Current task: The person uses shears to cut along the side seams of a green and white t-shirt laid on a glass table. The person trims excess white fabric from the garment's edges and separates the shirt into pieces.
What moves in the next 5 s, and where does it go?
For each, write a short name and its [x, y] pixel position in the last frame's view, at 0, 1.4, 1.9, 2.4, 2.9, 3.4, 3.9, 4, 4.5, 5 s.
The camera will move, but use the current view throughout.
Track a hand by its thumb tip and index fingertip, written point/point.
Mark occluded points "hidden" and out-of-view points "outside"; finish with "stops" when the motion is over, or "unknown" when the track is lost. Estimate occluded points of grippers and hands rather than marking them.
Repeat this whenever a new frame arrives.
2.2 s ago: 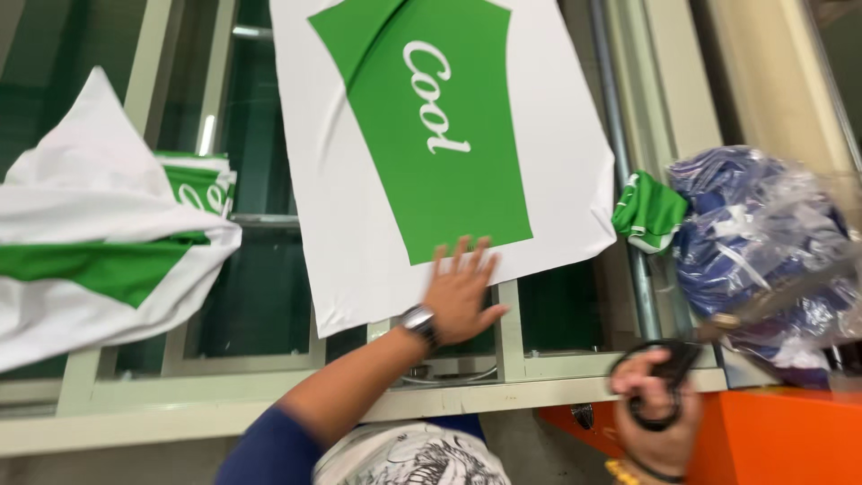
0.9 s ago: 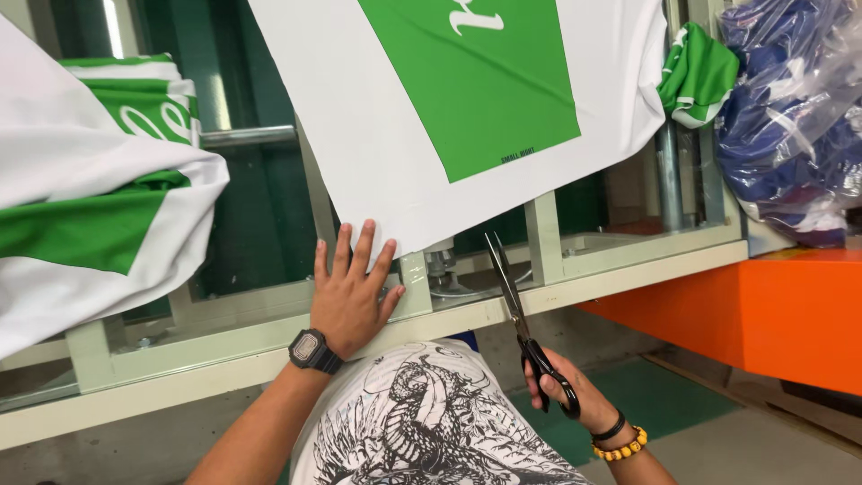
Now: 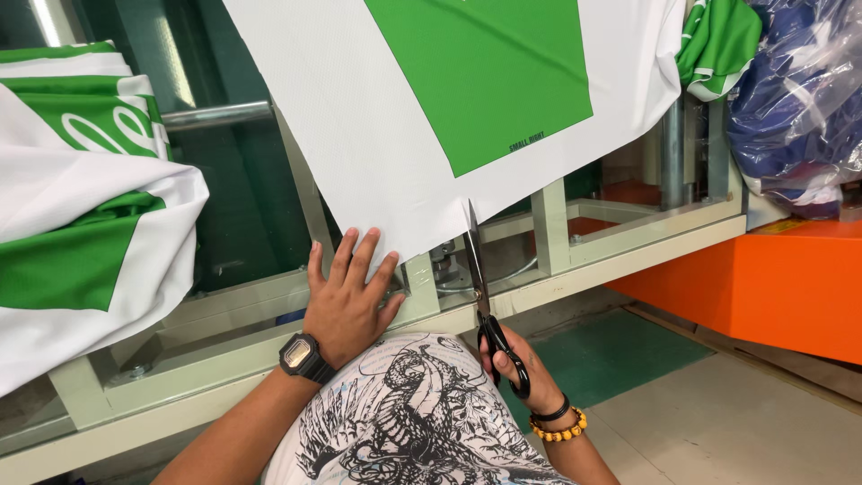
black-handled shears: [483, 304] [492, 272] [499, 266] [491, 242] [483, 232] [485, 225] [482, 225] [481, 225] [464, 201] [464, 205]
left hand: [399, 298]/[394, 254] [406, 295]/[397, 254] [405, 295]/[396, 253] [401, 295]/[391, 253] [398, 298]/[386, 257] [393, 299]/[380, 256] [390, 302]/[375, 258] [397, 283]/[368, 244] [394, 214]/[333, 145] [395, 215]/[335, 145]
right hand: [497, 358]/[483, 353] [497, 316]/[504, 327] [503, 310]/[514, 318] [510, 289]/[509, 301] [503, 278]/[502, 289] [500, 274]/[513, 280] [497, 272]/[512, 279] [499, 271]/[511, 281] [492, 243]/[489, 257] [481, 246]/[494, 261]

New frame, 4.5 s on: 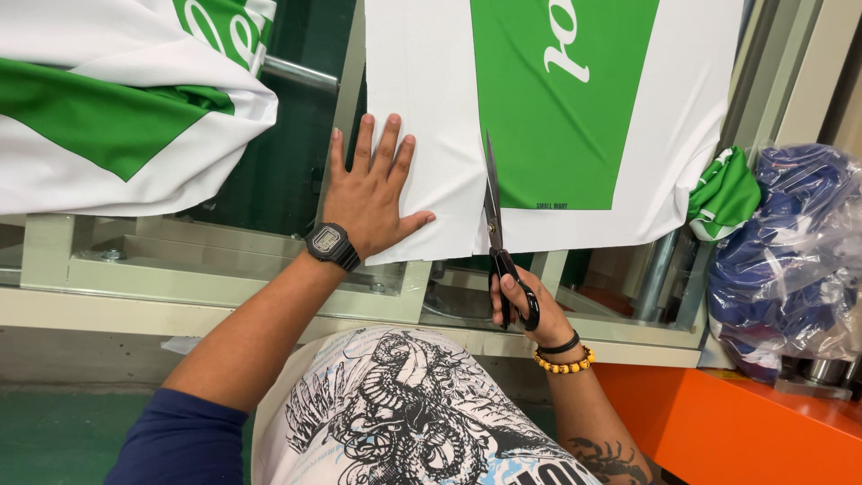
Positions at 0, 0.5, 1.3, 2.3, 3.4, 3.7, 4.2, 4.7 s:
black-handled shears: [494, 232] [491, 236] [490, 204] [490, 158] [488, 116] [484, 93] [482, 96] [483, 64]
left hand: [431, 217]/[409, 137] [431, 218]/[409, 138] [433, 215]/[411, 136] [466, 141]/[429, 39] [449, 99]/outside stops
right hand: [506, 276]/[494, 290] [493, 276]/[495, 296] [492, 243]/[494, 266] [506, 194]/[491, 221] [503, 144]/[491, 179] [498, 116]/[485, 158] [485, 131]/[491, 163] [499, 91]/[486, 136]

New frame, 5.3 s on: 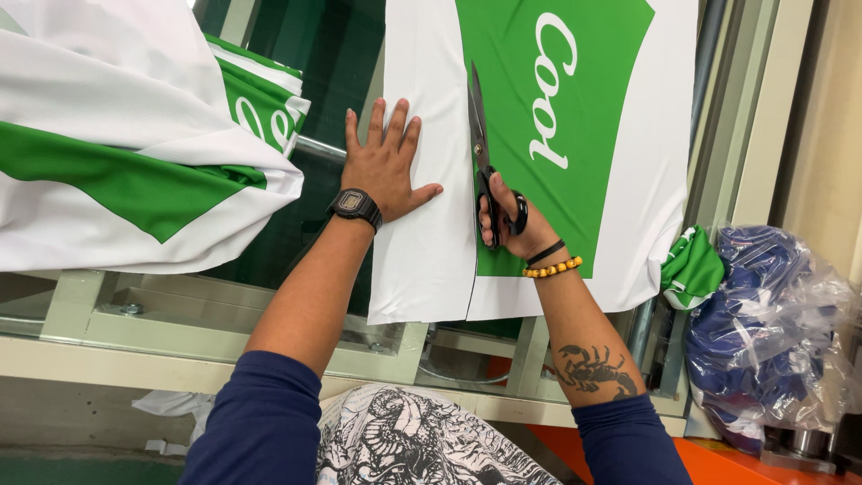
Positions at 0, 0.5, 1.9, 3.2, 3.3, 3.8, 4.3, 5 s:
black-handled shears: [481, 152] [479, 127] [477, 90] [472, 59] [469, 62] [472, 51] [472, 36] [475, 38]
left hand: [449, 186]/[421, 105] [447, 186]/[420, 108] [444, 185]/[418, 109] [441, 184]/[415, 110] [442, 183]/[415, 108] [483, 60]/outside [458, 73]/outside [459, 76]/[425, 2]
right hand: [491, 173]/[481, 208] [491, 141]/[483, 180] [487, 106]/[483, 147] [478, 71]/[480, 114] [474, 75]/[481, 115] [484, 63]/[481, 107] [489, 52]/[487, 97] [483, 62]/[495, 97]

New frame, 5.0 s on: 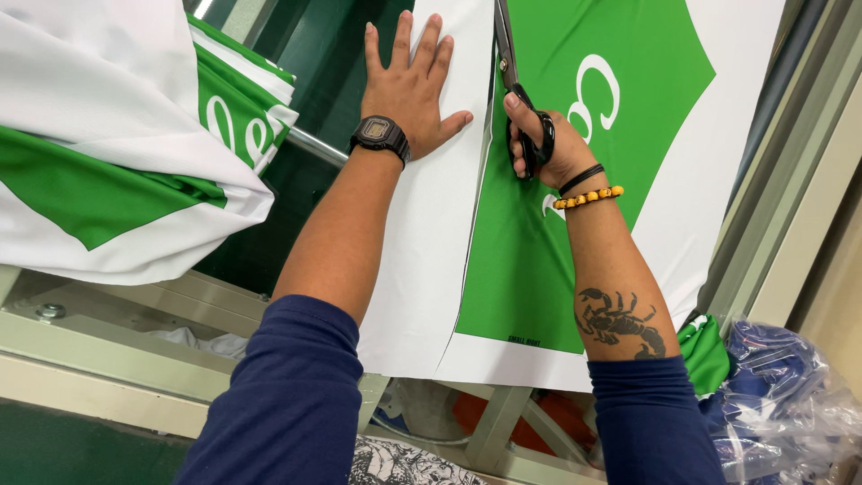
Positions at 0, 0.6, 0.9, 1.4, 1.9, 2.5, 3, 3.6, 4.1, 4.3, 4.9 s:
black-handled shears: [506, 67] [508, 45] [508, 35] [505, 34] [503, 34] [503, 10] [504, 6] [523, 366] [692, 457] [680, 457] [615, 459]
green and white fabric panel printed "Cool": [574, 159] [574, 159] [574, 159] [574, 159] [574, 159] [574, 159] [574, 159] [563, 218] [610, 367] [614, 381] [598, 370]
left hand: [479, 108]/[456, 17] [477, 112]/[454, 23] [476, 112]/[454, 25] [475, 113]/[452, 27] [474, 114]/[453, 29] [476, 116]/[452, 32] [477, 115]/[453, 30] [454, 220]/[457, 153] [402, 432]/[414, 420] [329, 216]/[329, 187] [378, 401]/[412, 359]
right hand: [509, 97]/[516, 136] [524, 67]/[518, 116] [523, 54]/[518, 104] [512, 56]/[515, 101] [507, 57]/[512, 101] [516, 24]/[511, 79] [516, 16]/[506, 74] [496, 388]/[529, 370] [641, 466]/outside [632, 473]/outside [581, 471]/[621, 479]

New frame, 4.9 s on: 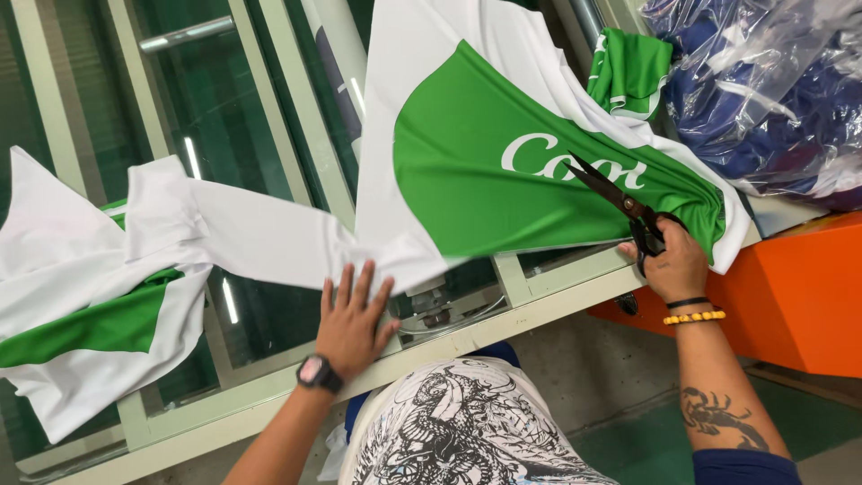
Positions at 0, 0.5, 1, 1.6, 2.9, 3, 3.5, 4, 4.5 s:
black-handled shears: [630, 207] [651, 221] [636, 356] [512, 406] [493, 395] [488, 394] [477, 369] [481, 368] [488, 366]
green and white fabric panel printed "Cool": [539, 162] [538, 182] [541, 184] [519, 170] [504, 189] stops
left hand: [396, 322]/[389, 277] [404, 268]/[396, 240] [449, 104]/[423, 59] [432, 316]/[428, 263] [419, 351]/[420, 317] [418, 351]/[420, 319] [410, 349]/[412, 332] stops
right hand: [613, 242]/[652, 217] [626, 260]/[661, 237] [602, 395]/[633, 377] [519, 475]/[522, 463] [505, 452]/[509, 446] [498, 447]/[504, 442] [493, 424]/[496, 422] [491, 422]/[504, 421] [494, 421]/[514, 423]

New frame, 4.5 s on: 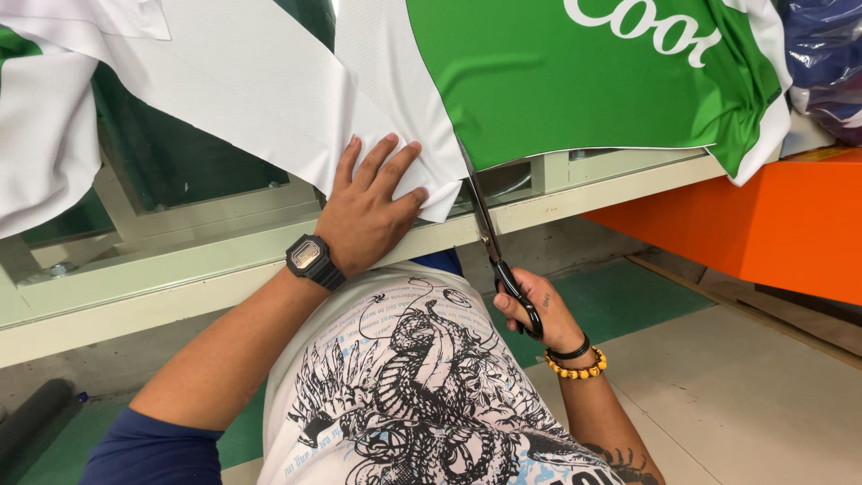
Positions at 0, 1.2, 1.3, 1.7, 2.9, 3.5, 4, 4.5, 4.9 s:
black-handled shears: [490, 242] [484, 230] [482, 229] [485, 229] [485, 201] [486, 193] [480, 169] stops
green and white fabric panel printed "Cool": [595, 20] [595, 20] [595, 20] [595, 20] outside outside outside stops
left hand: [415, 212]/[418, 196] [403, 214]/[407, 202] [404, 213]/[408, 201] [403, 214]/[407, 202] [403, 216]/[405, 205] [361, 186]/[356, 173] [357, 185]/[350, 175] [349, 179]/[340, 168] [333, 159]/[328, 156]
right hand: [494, 298]/[506, 300] [495, 283]/[499, 291] [495, 283]/[500, 293] [491, 284]/[501, 291] [498, 252]/[505, 266] [509, 249]/[508, 260] [503, 221]/[501, 235] [492, 223]/[505, 233] [488, 224]/[505, 234]

